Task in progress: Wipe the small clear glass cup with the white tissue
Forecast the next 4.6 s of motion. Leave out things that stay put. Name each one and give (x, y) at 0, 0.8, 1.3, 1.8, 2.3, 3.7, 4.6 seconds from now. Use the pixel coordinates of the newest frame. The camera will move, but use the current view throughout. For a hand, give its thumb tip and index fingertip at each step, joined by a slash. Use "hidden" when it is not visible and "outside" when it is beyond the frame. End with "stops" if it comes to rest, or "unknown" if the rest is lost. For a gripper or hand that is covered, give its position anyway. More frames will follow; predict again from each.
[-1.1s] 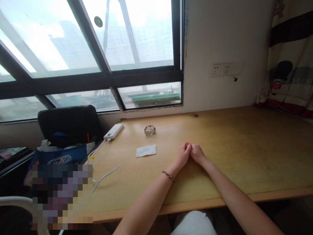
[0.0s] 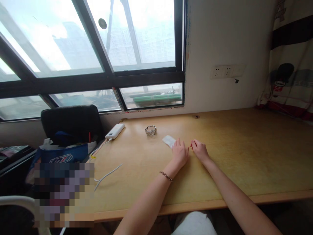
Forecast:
small clear glass cup: (151, 131) (151, 131) (151, 131) (151, 131) (155, 133) (184, 144) (184, 144)
white tissue: (170, 142) (189, 147) (188, 146) (188, 144) (187, 145) (196, 140) (190, 150)
left hand: (187, 147)/(184, 141) (183, 143)/(183, 142) (173, 140)/(174, 138) (157, 136)/(154, 128) (158, 135)/(159, 133) (192, 154)/(183, 138) (188, 152)/(181, 137)

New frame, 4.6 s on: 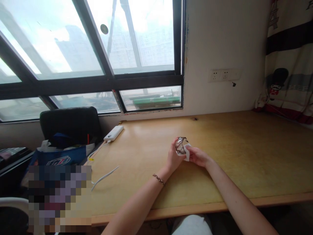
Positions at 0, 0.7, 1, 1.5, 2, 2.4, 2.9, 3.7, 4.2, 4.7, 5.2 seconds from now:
small clear glass cup: (182, 146) (185, 148) (185, 149) (183, 146) (184, 149) (184, 151) (185, 147) (185, 152) (184, 147) stops
white tissue: (187, 152) (186, 156) (186, 155) (187, 151) (189, 155) (189, 150) (189, 151) (189, 150) (190, 150) (193, 145) (189, 152)
left hand: (186, 154)/(179, 139) (185, 150)/(185, 145) (180, 144)/(186, 148) (185, 149)/(183, 142) (184, 150)/(185, 146) (182, 147)/(184, 144) (188, 153)/(184, 142) (183, 149)/(185, 146) (187, 154)/(186, 144) (184, 150)/(187, 147) (183, 148)/(186, 147)
right hand: (187, 148)/(183, 149) (185, 151)/(183, 151) (184, 151)/(184, 153) (187, 148)/(186, 149) (188, 151)/(190, 155) (189, 147)/(191, 155) (186, 149)/(186, 150) (186, 149)/(187, 155) (187, 148)/(186, 148) (190, 147)/(190, 149) (186, 151)/(185, 153)

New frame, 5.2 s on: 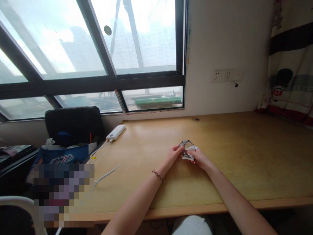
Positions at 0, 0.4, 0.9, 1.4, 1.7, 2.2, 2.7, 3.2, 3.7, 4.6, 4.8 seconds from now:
white tissue: (190, 153) (192, 151) (191, 154) (192, 148) (190, 151) (191, 149) (194, 149) (195, 144) stops
left hand: (184, 149)/(187, 148) (187, 153)/(188, 148) (187, 151)/(188, 148) (181, 147)/(186, 153) (183, 148)/(186, 155) (185, 151)/(189, 154) (188, 153)/(187, 144) (187, 152)/(186, 150) (189, 153)/(186, 147) stops
right hand: (187, 152)/(186, 153) (190, 148)/(191, 155) (189, 147)/(190, 154) (189, 148)/(189, 149) (187, 150)/(188, 153) (188, 147)/(190, 150) (192, 147)/(192, 151) (192, 146)/(193, 147) (193, 148)/(192, 149) (191, 148)/(189, 150) (194, 148)/(192, 147)

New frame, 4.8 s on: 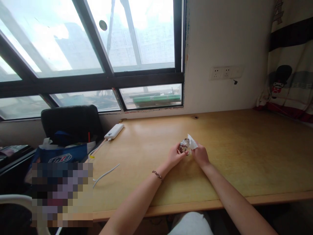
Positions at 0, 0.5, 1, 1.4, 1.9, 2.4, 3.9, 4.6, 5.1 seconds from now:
small clear glass cup: (184, 147) (184, 145) (187, 146) (185, 148) (179, 141) (178, 143) (179, 145) (184, 149) (190, 140)
white tissue: (193, 142) (191, 146) (196, 142) (192, 143) (187, 144) (184, 141) (185, 146) (189, 149) (197, 143)
left hand: (188, 152)/(186, 145) (189, 154)/(185, 142) (183, 148)/(186, 147) (179, 143)/(186, 145) (173, 141)/(176, 140) (172, 141)/(175, 140) (173, 141)/(178, 142) (178, 142)/(182, 145) (189, 153)/(188, 144)
right hand: (193, 146)/(191, 145) (188, 144)/(186, 145) (194, 147)/(192, 143) (191, 146)/(187, 144) (182, 151)/(181, 141) (185, 147)/(183, 137) (184, 145)/(182, 141) (190, 140)/(182, 144) (199, 137)/(190, 137)

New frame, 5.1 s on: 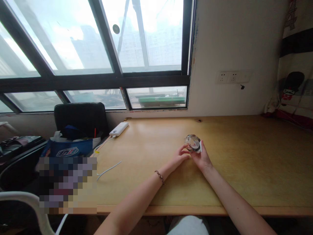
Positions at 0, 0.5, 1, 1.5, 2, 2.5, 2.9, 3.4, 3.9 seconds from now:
small clear glass cup: (193, 143) (183, 145) (188, 145) (190, 142) (186, 150) (187, 151) (190, 147) stops
white tissue: (200, 147) (188, 150) (193, 153) (188, 149) (181, 152) (183, 147) (183, 147) (189, 146) (198, 153)
left hand: (191, 156)/(191, 147) (190, 153)/(185, 144) (192, 155)/(191, 147) (183, 146)/(186, 145) (180, 146)/(180, 151) (183, 146)/(186, 144) (183, 145)/(187, 148) (189, 153)/(189, 142) (199, 162)/(203, 150)
right hand: (202, 141)/(193, 140) (190, 144)/(183, 143) (196, 142)/(188, 142) (194, 145)/(194, 146) (188, 150)/(189, 151) (189, 149)/(188, 149) (194, 145)/(194, 148) (196, 143)/(193, 142) (201, 141)/(191, 145)

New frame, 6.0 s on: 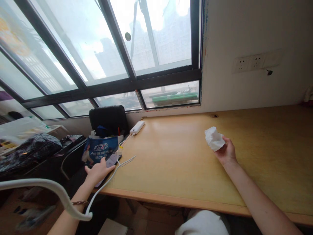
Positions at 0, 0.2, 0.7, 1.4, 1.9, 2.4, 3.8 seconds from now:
white tissue: (214, 139) (214, 139) (209, 141) (198, 139) (207, 155) (196, 146) (202, 145)
right hand: (222, 137)/(220, 135) (222, 137)/(220, 135) (218, 138)/(215, 136) (211, 138)/(204, 140) (212, 138)/(210, 143) (195, 152)/(200, 140) (204, 147)/(207, 134)

